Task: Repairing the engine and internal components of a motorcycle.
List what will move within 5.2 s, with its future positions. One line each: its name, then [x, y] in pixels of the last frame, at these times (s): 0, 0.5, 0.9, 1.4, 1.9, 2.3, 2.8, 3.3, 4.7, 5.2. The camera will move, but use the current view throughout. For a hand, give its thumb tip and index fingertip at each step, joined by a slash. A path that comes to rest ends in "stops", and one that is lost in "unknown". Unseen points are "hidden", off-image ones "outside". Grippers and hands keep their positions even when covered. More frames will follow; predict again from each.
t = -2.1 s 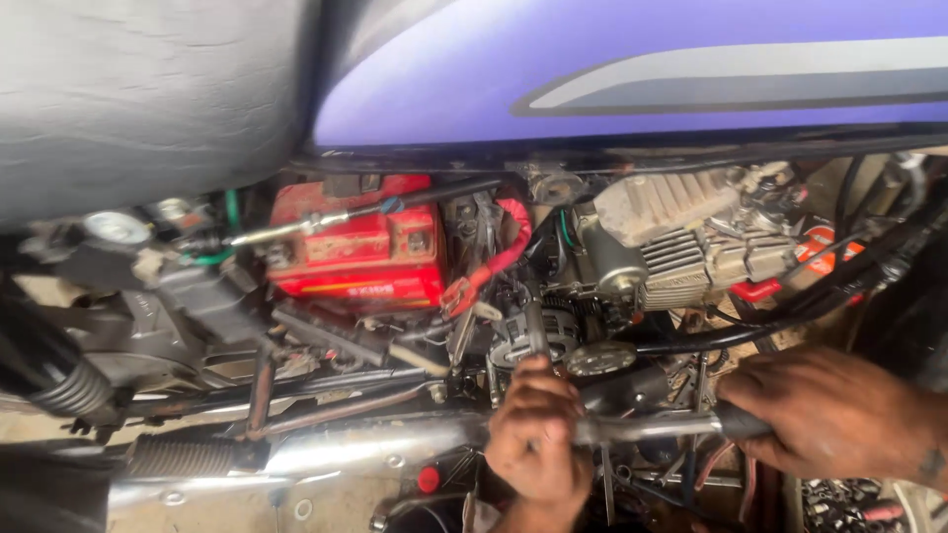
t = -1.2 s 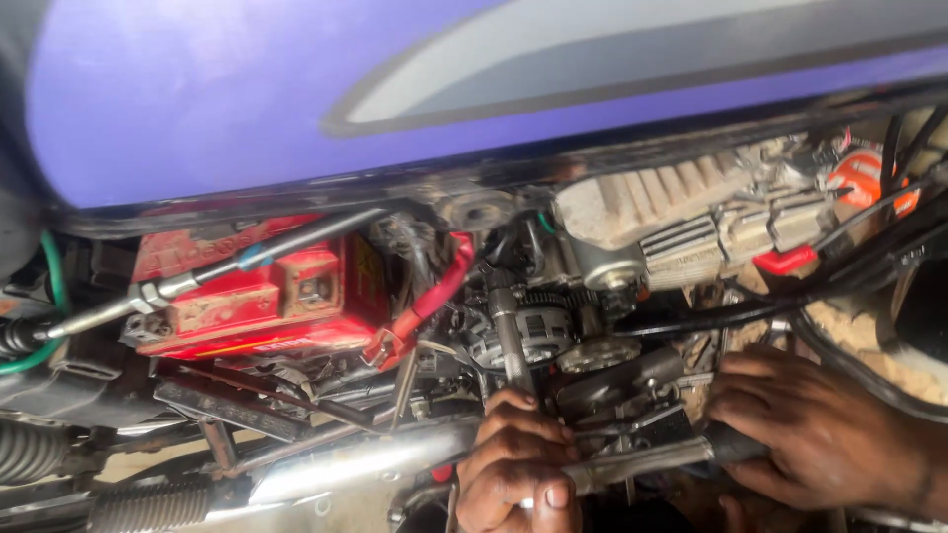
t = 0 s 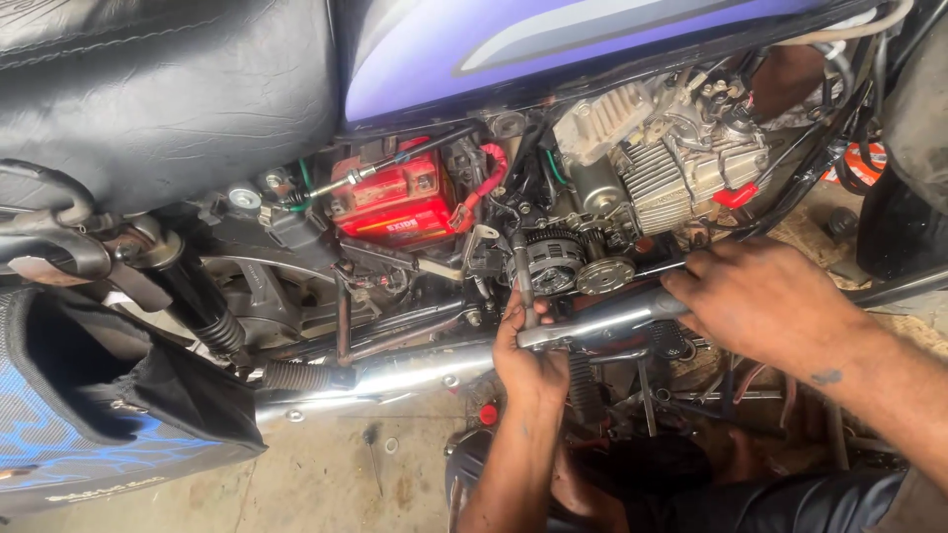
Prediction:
ratchet wrench with socket extension: [588, 326] [598, 328] [592, 316] [575, 327] [605, 315] [618, 271] [617, 285] [618, 287] [599, 332] [576, 339]
left hand: [520, 311]/[522, 278] [537, 301]/[531, 279] [519, 284]/[536, 274] [529, 258]/[545, 255] [531, 251]/[543, 256] [527, 247]/[538, 251] [532, 250]/[538, 257] [527, 245]/[528, 251] [537, 255]/[536, 262] [532, 249]/[533, 259]
right hand: [694, 325]/[676, 281] [666, 335]/[666, 293] [685, 304]/[659, 261] [589, 351]/[605, 333] [594, 338]/[591, 318] [595, 320]/[596, 310] [599, 326]/[592, 319] [588, 330]/[574, 311] [577, 355]/[561, 324] [575, 358]/[562, 321]

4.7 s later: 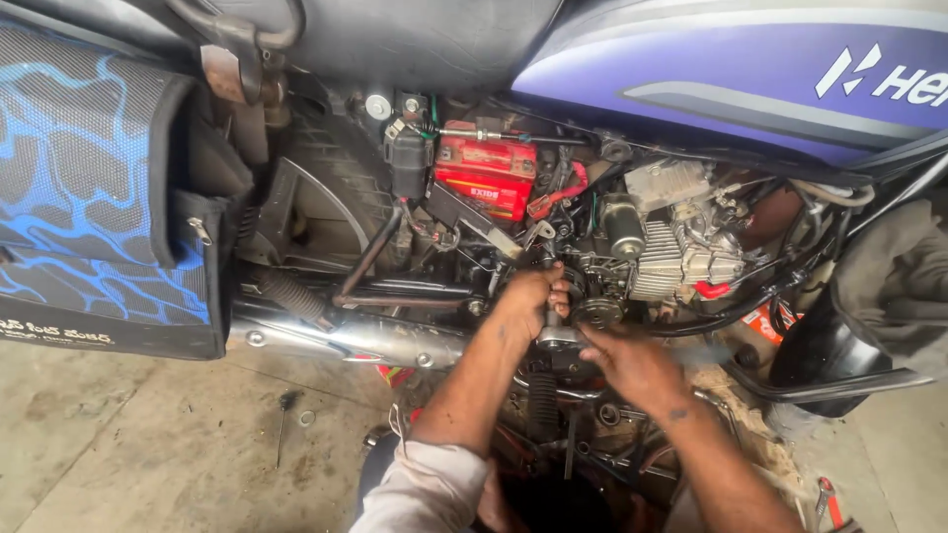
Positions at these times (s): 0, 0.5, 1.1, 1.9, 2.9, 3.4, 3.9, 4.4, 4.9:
ratchet wrench with socket extension: [600, 342] [577, 344] [575, 340] [643, 282] [635, 315] [634, 311] [641, 305] [631, 308] [633, 309]
right hand: [581, 353]/[572, 323] [579, 354]/[572, 322] [588, 355]/[583, 332] [605, 331]/[602, 326] [599, 339]/[599, 319] [605, 336]/[613, 332] [600, 333]/[597, 313] [597, 337]/[593, 322] [592, 336]/[600, 334]

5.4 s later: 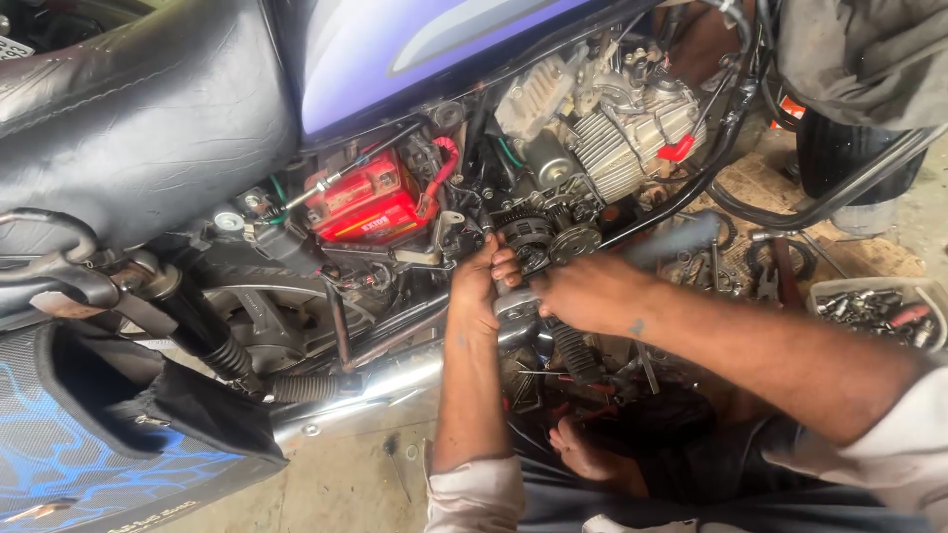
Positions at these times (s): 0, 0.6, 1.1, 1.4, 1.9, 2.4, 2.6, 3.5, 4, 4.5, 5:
ratchet wrench with socket extension: [585, 277] [584, 257] [583, 276] [549, 302] [551, 293] [562, 286] [587, 252] [571, 293] [556, 306] [544, 299] [528, 291]
left hand: [490, 235]/[499, 238] [490, 235]/[498, 239] [489, 234]/[497, 237] [492, 231]/[498, 235] [490, 225]/[496, 230] [488, 223]/[496, 228] [487, 226]/[495, 227] [483, 241]/[497, 232] [498, 288]/[491, 275] [500, 297]/[497, 279] [471, 303]/[472, 298]
right hand: [549, 309]/[557, 296] [548, 311]/[549, 292] [550, 316]/[562, 301] [549, 321]/[555, 300] [549, 317]/[554, 295] [549, 315]/[555, 292] [552, 303]/[563, 293] [547, 331]/[543, 308] [569, 322]/[544, 287] [596, 318]/[598, 287] [589, 285]/[564, 238]

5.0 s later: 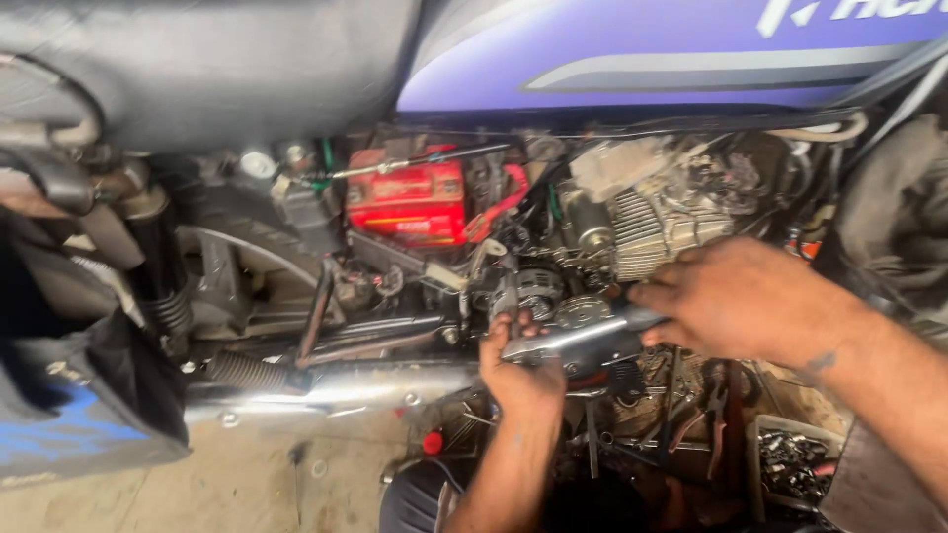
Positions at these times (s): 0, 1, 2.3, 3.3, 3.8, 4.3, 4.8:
ratchet wrench with socket extension: [570, 336] [577, 367] [599, 378] [595, 364] [600, 374] [597, 366] [590, 371]
left hand: [500, 329]/[501, 323] [524, 334]/[525, 327] [593, 355]/[571, 356] [519, 376]/[540, 361] [546, 369]/[540, 376] [552, 352]/[546, 362] [559, 355]/[557, 363]
right hand: [649, 352]/[629, 296] [626, 392]/[615, 353] [632, 397]/[629, 369] [695, 378]/[662, 343] [688, 396]/[660, 362] [669, 394]/[647, 362] [632, 398]/[622, 372]

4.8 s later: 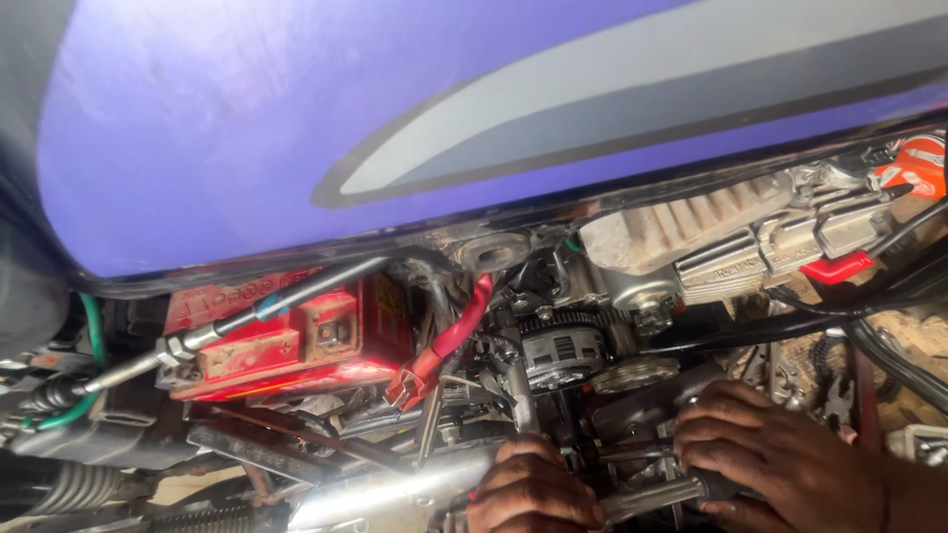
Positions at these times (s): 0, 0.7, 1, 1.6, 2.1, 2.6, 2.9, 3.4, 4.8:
ratchet wrench with socket extension: [640, 500] [640, 503] [655, 522] [638, 498] [639, 509] [633, 506] [633, 506] [640, 492] [665, 506]
left hand: outside outside outside/[549, 532] outside/[555, 528] outside outside outside outside [566, 424]/[593, 404]
right hand: [707, 512]/[689, 461] [726, 493]/[706, 439] outside/[773, 451] [782, 500]/[716, 427] [740, 516]/[717, 467] [726, 516]/[705, 463] [713, 520]/[694, 469] [688, 493]/[680, 460] outside/[786, 508]

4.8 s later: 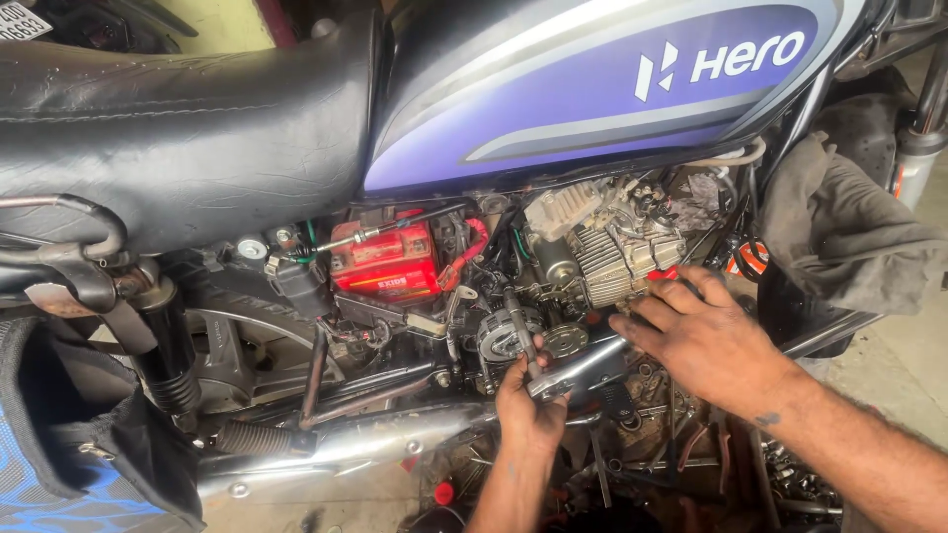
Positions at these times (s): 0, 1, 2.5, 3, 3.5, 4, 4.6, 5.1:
ratchet wrench with socket extension: [575, 366] [590, 380] [593, 370] [577, 346] [583, 351] [578, 337] [547, 360] [546, 355]
left hand: [524, 354]/[538, 339] [535, 338]/[544, 333] [528, 336]/[559, 335] [523, 330]/[534, 334] [518, 308]/[526, 316] [524, 304]/[526, 313] [527, 298]/[529, 308] [522, 294]/[526, 304]
right hand: [655, 347]/[611, 317] [634, 397]/[638, 358] [638, 378]/[640, 342] [601, 343]/[593, 322] [556, 372]/[558, 353] [557, 352]/[555, 348] [553, 376]/[558, 360] [544, 380]/[549, 360]

